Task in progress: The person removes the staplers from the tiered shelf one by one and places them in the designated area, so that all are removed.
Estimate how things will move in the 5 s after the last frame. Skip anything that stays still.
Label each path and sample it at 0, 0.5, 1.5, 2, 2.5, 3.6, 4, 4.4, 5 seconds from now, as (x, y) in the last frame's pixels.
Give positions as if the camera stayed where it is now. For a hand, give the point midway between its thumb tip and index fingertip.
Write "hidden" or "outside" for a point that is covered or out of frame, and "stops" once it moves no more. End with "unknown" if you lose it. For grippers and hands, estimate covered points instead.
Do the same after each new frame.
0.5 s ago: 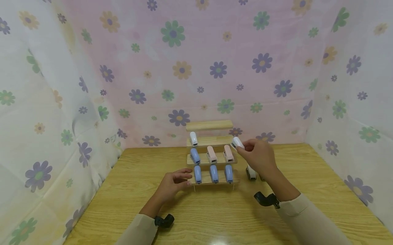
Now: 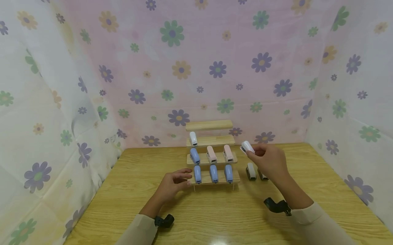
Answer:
white mini stapler: (247, 148) (260, 153) (279, 161) (285, 166) (285, 169) (285, 171) stops
right hand: (252, 152) (265, 157) (284, 164) (291, 169) (291, 172) (292, 176) (292, 173) (290, 167) (278, 157)

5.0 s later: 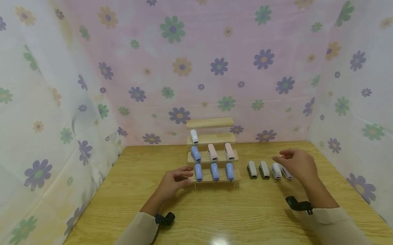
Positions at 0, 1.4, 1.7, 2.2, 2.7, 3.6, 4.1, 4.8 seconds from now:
right hand: (280, 155) (235, 140) (225, 139) (209, 139) (200, 138) (196, 141) (198, 141) (204, 142)

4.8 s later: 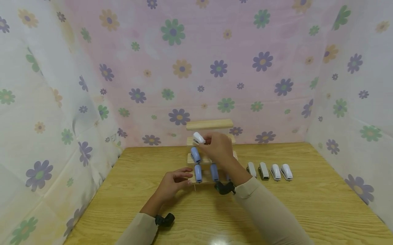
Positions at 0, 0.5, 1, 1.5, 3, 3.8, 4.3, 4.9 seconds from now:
white mini stapler: (199, 139) (208, 140) (221, 143) (235, 147) (288, 158) (298, 166) (298, 170) (297, 171)
right hand: (204, 143) (213, 144) (227, 148) (241, 151) (295, 162) (306, 171) (305, 174) (305, 176)

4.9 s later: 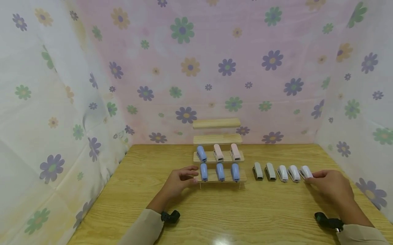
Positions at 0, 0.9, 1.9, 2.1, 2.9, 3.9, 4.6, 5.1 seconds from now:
pink mini stapler: (235, 152) (235, 152) (235, 152) (235, 152) (235, 152) (236, 151) (246, 156) (256, 164)
right hand: (313, 178) (313, 173) (274, 155) (268, 153) (245, 149) (239, 151) (251, 158) (260, 166)

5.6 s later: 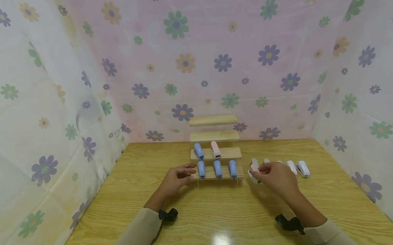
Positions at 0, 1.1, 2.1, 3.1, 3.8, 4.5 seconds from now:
pink mini stapler: (254, 172) (253, 182) stops
right hand: (259, 173) (257, 183) (255, 172) (238, 156) (223, 151) (216, 150)

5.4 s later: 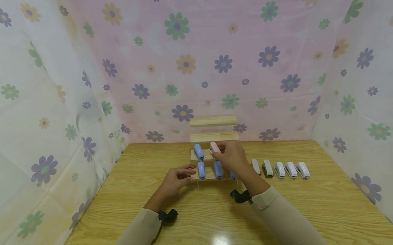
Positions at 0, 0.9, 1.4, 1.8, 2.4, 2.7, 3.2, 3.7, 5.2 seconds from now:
pink mini stapler: (215, 149) (224, 153) (234, 157) (241, 160) (254, 167) (263, 173) (267, 179) (267, 182) (266, 188)
right hand: (217, 150) (228, 154) (238, 158) (244, 161) (259, 169) (267, 176) (271, 181) (270, 184) (253, 168)

